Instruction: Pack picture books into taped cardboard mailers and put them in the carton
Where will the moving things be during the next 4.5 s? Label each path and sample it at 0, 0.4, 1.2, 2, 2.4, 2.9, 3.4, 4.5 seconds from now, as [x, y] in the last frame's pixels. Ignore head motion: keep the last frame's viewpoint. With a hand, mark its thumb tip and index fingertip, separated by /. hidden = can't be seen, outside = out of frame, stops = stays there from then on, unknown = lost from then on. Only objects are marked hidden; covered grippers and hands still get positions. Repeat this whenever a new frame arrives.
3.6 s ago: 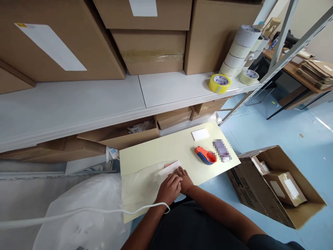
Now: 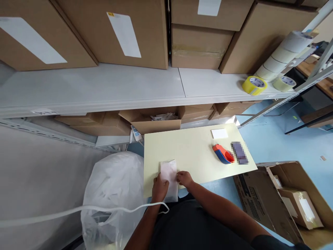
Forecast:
pink picture book: [169, 174] [161, 162] [151, 144] [157, 147] stops
translucent white wrapping sheet: [169, 178] [161, 167] [151, 145] [157, 148] stops
left hand: [165, 181]/[160, 173] [157, 169]/[150, 163] [148, 154]/[145, 147] [183, 213]/[181, 207] outside unknown

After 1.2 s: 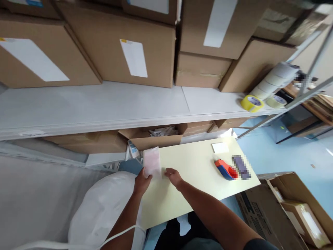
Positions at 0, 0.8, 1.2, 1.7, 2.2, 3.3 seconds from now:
pink picture book: [152, 162] [158, 165] stops
translucent white wrapping sheet: [152, 163] [158, 166] stops
left hand: [150, 174]/[146, 166] [192, 246]/[189, 238] outside unknown

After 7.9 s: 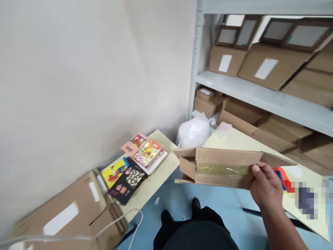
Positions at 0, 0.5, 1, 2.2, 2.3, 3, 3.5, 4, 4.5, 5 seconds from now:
orange and blue tape dispenser: [283, 179] [283, 179] [283, 179] [283, 179] [283, 179] [283, 179] [283, 179] [277, 172] [282, 165] [260, 154]
small cardboard mailer box: [224, 167] [264, 163] [253, 145] [257, 144] [257, 143] [261, 148] [261, 147] [253, 152] [252, 151] [260, 147]
right hand: [251, 165]/[249, 165] [303, 170]/[291, 169] [297, 153]/[289, 155] [272, 158]/[281, 152] [270, 159]/[280, 152] [281, 143]/[277, 149] [287, 151]/[276, 151] [285, 171]/[283, 168] [297, 169]/[294, 167] [280, 150]/[278, 153]

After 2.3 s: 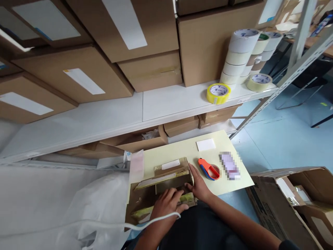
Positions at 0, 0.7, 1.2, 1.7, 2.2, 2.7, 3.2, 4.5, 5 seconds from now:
orange and blue tape dispenser: [209, 169] [209, 169] [209, 169] [206, 168] [202, 167] [175, 191] [173, 197] [179, 191] [176, 192]
small cardboard mailer box: [160, 190] [166, 195] [166, 193] [170, 190] [171, 188] [164, 197] [143, 205] [165, 194] [169, 190]
left hand: [181, 202]/[182, 194] [152, 215]/[143, 199] [146, 205]/[136, 198] [148, 196]/[144, 191] [150, 192]/[146, 186] [146, 196]/[144, 186] [135, 202]/[142, 209] [141, 198]/[141, 190] [151, 208]/[142, 188]
right hand: [187, 184]/[190, 163] [179, 164]/[183, 169] [186, 173]/[181, 176] [205, 175]/[203, 170] [207, 179]/[205, 175] [175, 196]/[177, 197] [165, 204]/[169, 204] [169, 193]/[177, 196] [170, 192]/[177, 193]

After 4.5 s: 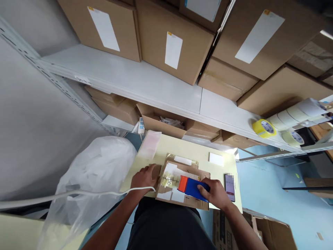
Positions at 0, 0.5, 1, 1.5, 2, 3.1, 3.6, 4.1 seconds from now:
orange and blue tape dispenser: [193, 187] [194, 187] [199, 186] [225, 195] [233, 196] [241, 197] [243, 199] [228, 194]
small cardboard mailer box: [181, 183] [184, 182] [184, 177] [191, 180] stops
left hand: [157, 176]/[157, 168] [165, 190]/[160, 168] [178, 190]/[183, 165] [180, 190]/[187, 168] [180, 187]/[188, 168] stops
right hand: [199, 185]/[202, 191] [199, 185]/[201, 188] [200, 185]/[202, 185] [230, 194]/[228, 195] [235, 193]/[233, 197] [243, 194]/[243, 198] [246, 194]/[247, 201] [230, 191]/[232, 193]

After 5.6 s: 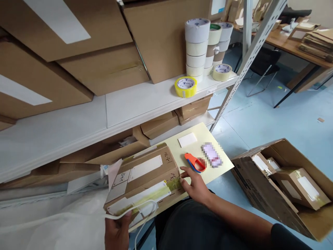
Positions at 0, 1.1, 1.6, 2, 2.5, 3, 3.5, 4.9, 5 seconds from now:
pink picture book: [114, 171] [114, 171] [114, 171] [114, 171] [114, 171] [114, 171] [114, 171] [88, 180] [88, 174]
translucent white wrapping sheet: [114, 172] [114, 172] [114, 172] [114, 172] [114, 172] [114, 172] [114, 172] [90, 181] [91, 176]
small cardboard mailer box: [145, 182] [148, 172] [151, 181] [159, 188] [155, 183] [158, 182] [157, 178] [150, 172] [151, 172]
left hand: [129, 208]/[122, 201] [127, 203]/[128, 197] [132, 202]/[127, 191] [143, 203]/[145, 199] [143, 200]/[141, 199] [131, 198]/[132, 187] [137, 189]/[130, 176] [88, 177]/[84, 179] [92, 175]/[84, 174]
right hand: [183, 180]/[179, 171] [179, 174]/[178, 171] [171, 174]/[171, 169] [170, 179]/[164, 176] [165, 169]/[165, 169] [179, 155]/[180, 152] [169, 159]/[165, 149] [168, 150]/[167, 149] [168, 151]/[167, 147]

